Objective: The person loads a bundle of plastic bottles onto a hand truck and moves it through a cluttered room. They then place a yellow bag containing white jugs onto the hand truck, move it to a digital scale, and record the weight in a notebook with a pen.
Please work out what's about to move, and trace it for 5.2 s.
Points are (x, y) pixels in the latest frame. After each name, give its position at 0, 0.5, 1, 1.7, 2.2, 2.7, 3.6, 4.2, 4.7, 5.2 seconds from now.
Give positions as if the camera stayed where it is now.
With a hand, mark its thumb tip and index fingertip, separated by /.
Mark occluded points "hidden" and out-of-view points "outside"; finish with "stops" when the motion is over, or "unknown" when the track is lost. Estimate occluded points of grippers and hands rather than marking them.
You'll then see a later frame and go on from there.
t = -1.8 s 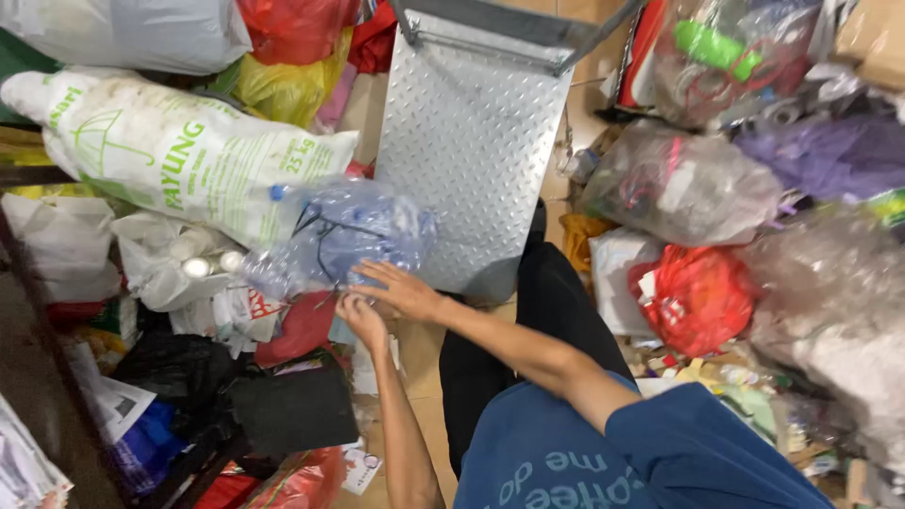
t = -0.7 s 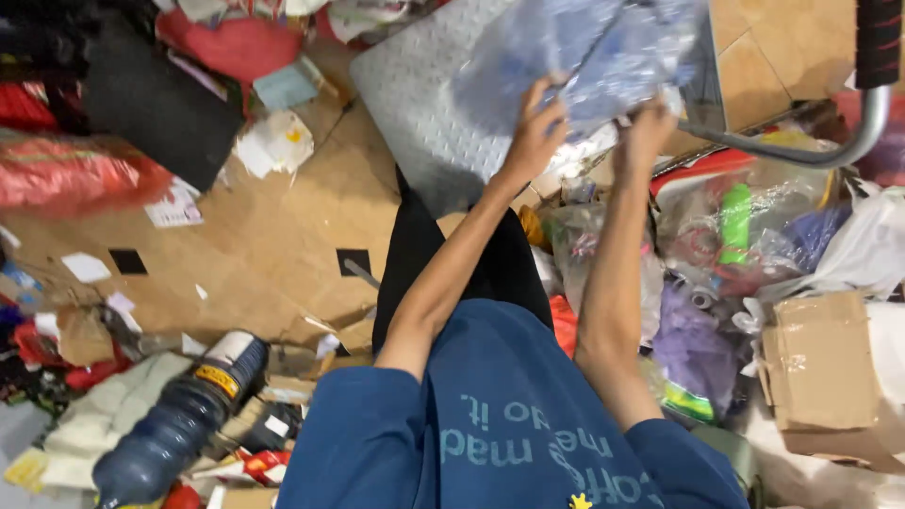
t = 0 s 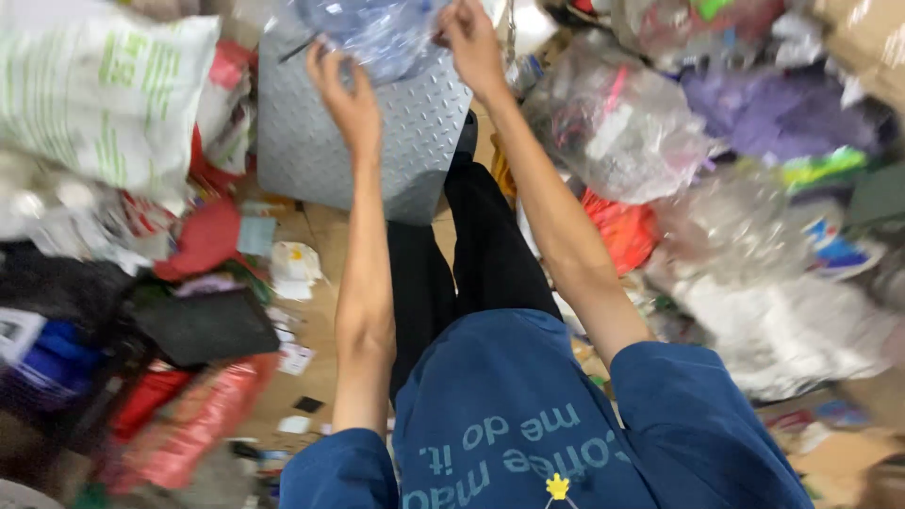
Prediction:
bundle of clear plastic bottles: (371, 28) outside outside outside outside outside outside outside outside outside
metal platform hand truck: (365, 99) (365, 99) (365, 99) (365, 99) outside (361, 50) (328, 78) stops
left hand: (358, 62)/(352, 51) (269, 100)/(218, 64) (283, 28)/(234, 22) outside outside outside outside outside outside/(404, 3) (422, 12)/(421, 23)
right hand: (454, 19)/(452, 8) (501, 121)/(514, 104) (505, 62)/(525, 56) (740, 126)/(774, 113) outside outside outside outside outside outside

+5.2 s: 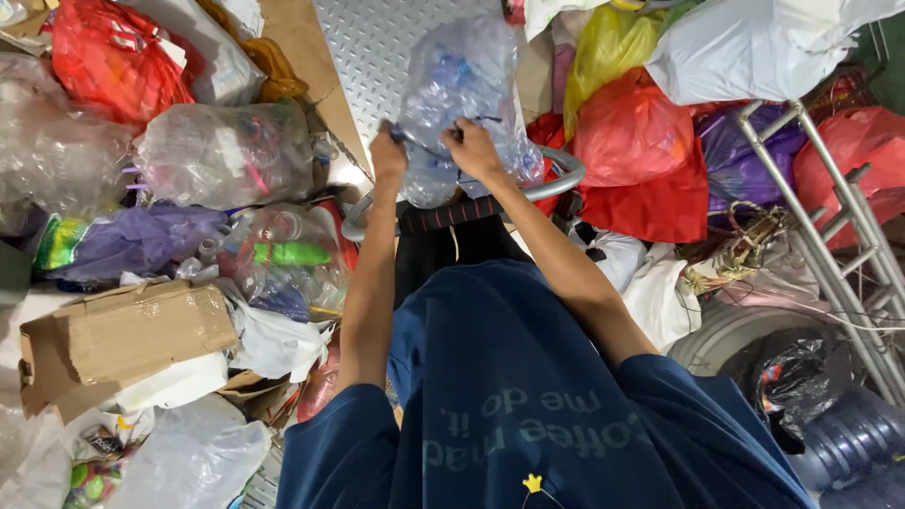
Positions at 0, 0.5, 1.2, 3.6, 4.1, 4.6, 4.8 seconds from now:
bundle of clear plastic bottles: (460, 106) (434, 129) (454, 144) hidden hidden hidden (498, 412)
metal platform hand truck: (421, 71) (422, 84) (421, 149) hidden hidden (499, 388) (487, 396)
left hand: (394, 134)/(392, 128) (460, 203)/(436, 174) (483, 200)/(483, 198) unknown
right hand: (443, 131)/(456, 135) (467, 231)/(463, 195) (493, 217)/(497, 194) unknown

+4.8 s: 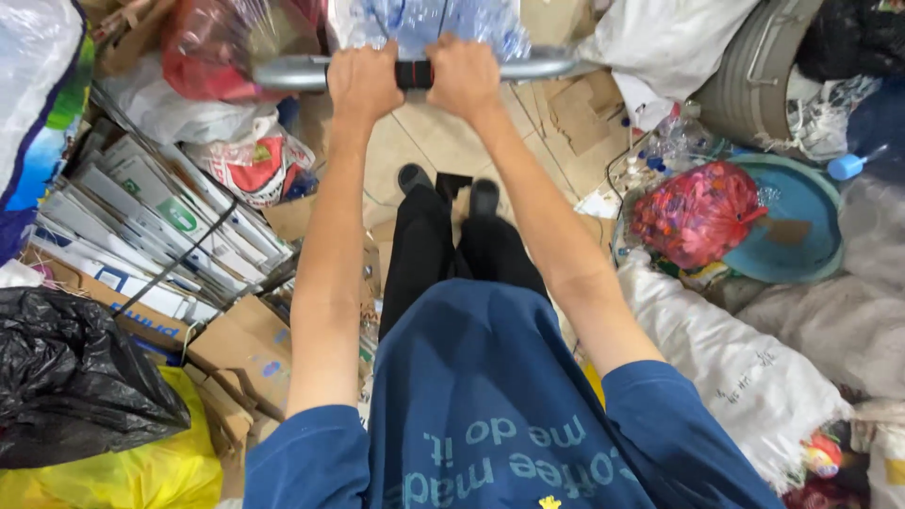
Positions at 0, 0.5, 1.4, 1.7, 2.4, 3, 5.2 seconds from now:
bundle of clear plastic bottles: (431, 20) outside (416, 141) (461, 125) (482, 149) (523, 246) hidden
metal platform hand truck: (421, 35) outside (422, 141) (488, 110) (510, 141) (505, 228) (445, 359)
left hand: (393, 80)/(390, 60) (394, 110)/(390, 93) (383, 187)/(378, 175) (381, 190)/(372, 177) (399, 226)/(396, 221) (474, 291)/(470, 280) (462, 358)/(458, 355)
right hand: (439, 77)/(436, 60) (439, 107)/(437, 91) (422, 191)/(426, 185) (411, 200)/(413, 194) (426, 224)/(430, 223) (506, 295)/(509, 289) unknown

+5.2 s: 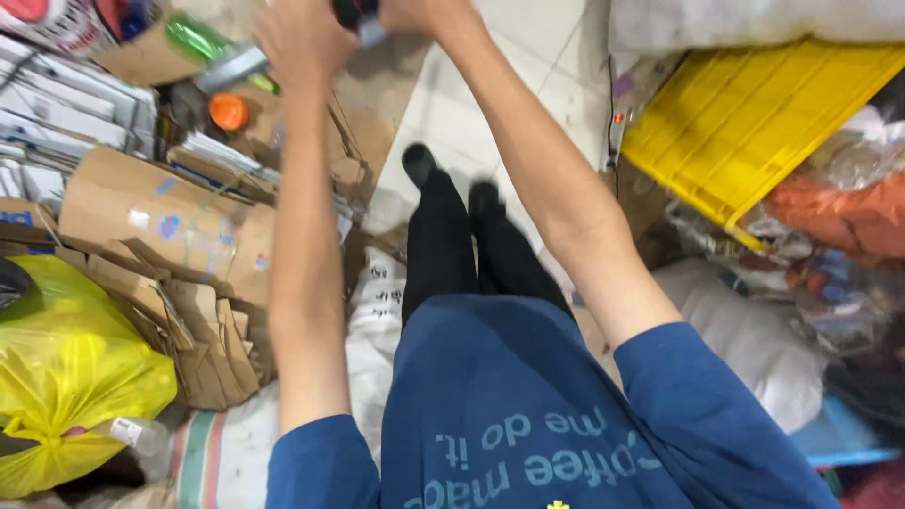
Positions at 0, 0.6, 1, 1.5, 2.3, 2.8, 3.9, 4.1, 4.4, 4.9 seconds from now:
bundle of clear plastic bottles: hidden (443, 46) (497, 97) (511, 183) (521, 240) (559, 294) (590, 325) (589, 320) (581, 310) (538, 282)
metal platform hand truck: (304, 28) (411, 12) (461, 60) (513, 178) (545, 220) (574, 277) (596, 315) (595, 311) (596, 294) (559, 259)
left hand: (336, 19)/(320, 10) (438, 153)/(426, 141) (483, 193)/(474, 184) (484, 240)/(479, 232) (477, 304)/(467, 304) (519, 347)/(511, 345) (552, 368)/(547, 369) (547, 366)/(542, 368) (537, 359)/(533, 358) (491, 341)/(487, 340)

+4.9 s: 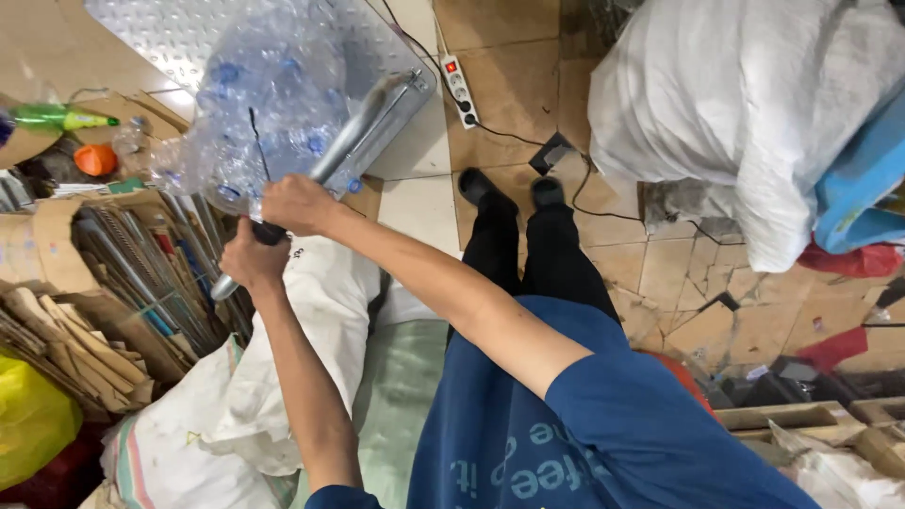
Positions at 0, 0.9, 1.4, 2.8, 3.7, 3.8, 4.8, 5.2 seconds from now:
bundle of clear plastic bottles: (266, 116) (210, 66) (210, 65) (279, 61) (330, 127) (338, 123) (329, 133) (332, 131)
metal platform hand truck: (262, 68) outside outside (308, 25) (353, 89) (361, 86) (330, 87) (323, 84)
left hand: (273, 222)/(254, 220) (251, 192)/(233, 194) (255, 173)/(234, 173) (293, 167)/(276, 170) (335, 233)/(319, 240) (340, 231)/(320, 238) stops
right hand: (280, 207)/(284, 207) (254, 171)/(255, 168) (266, 156)/(260, 147) (295, 139)/(291, 136) (339, 216)/(333, 213) (323, 213)/(326, 211) (348, 223)/(344, 215) (347, 215)/(343, 209)

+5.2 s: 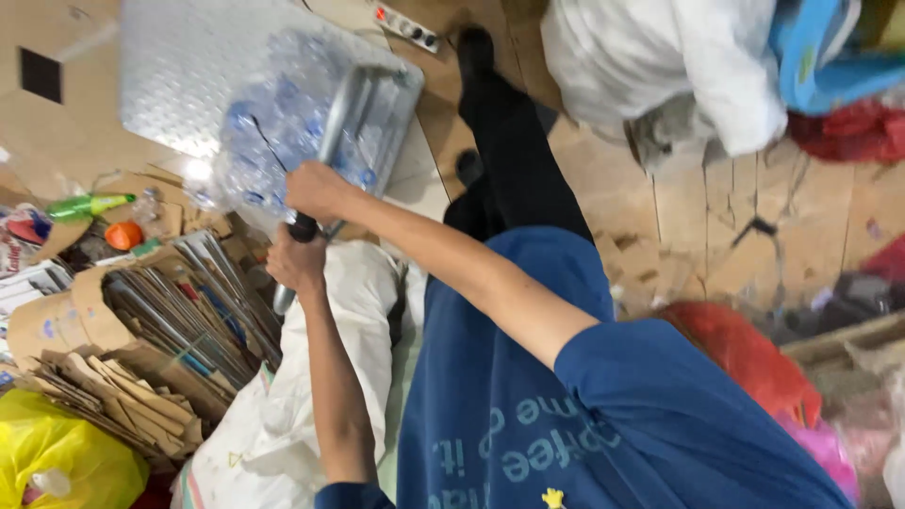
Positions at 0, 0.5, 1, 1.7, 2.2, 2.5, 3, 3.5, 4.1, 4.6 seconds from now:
bundle of clear plastic bottles: (283, 130) (255, 103) (179, 57) (205, 91) (251, 118) (304, 137) (388, 184) (445, 211) (478, 235) (496, 210)
metal platform hand truck: (262, 88) (195, 59) (88, 33) (161, 103) (249, 138) (296, 184) (376, 220) (431, 240) (465, 261) (467, 236)
left hand: (310, 227)/(292, 231) (313, 192)/(294, 194) (277, 137)/(224, 114) (297, 119)/(285, 124) (318, 89)/(307, 90) (350, 95)/(347, 97) (421, 150)/(417, 155) (495, 184)/(486, 185) (524, 225)/(517, 225) (555, 187)/(546, 187)
right hand: (315, 207)/(310, 202) (314, 173)/(312, 163) (288, 112)/(274, 104) (283, 89)/(268, 82) (320, 94)/(300, 75) (370, 98)/(356, 79) (438, 148)/(431, 131) (509, 184)/(503, 172) (544, 214)/(540, 204) (570, 180)/(567, 173)

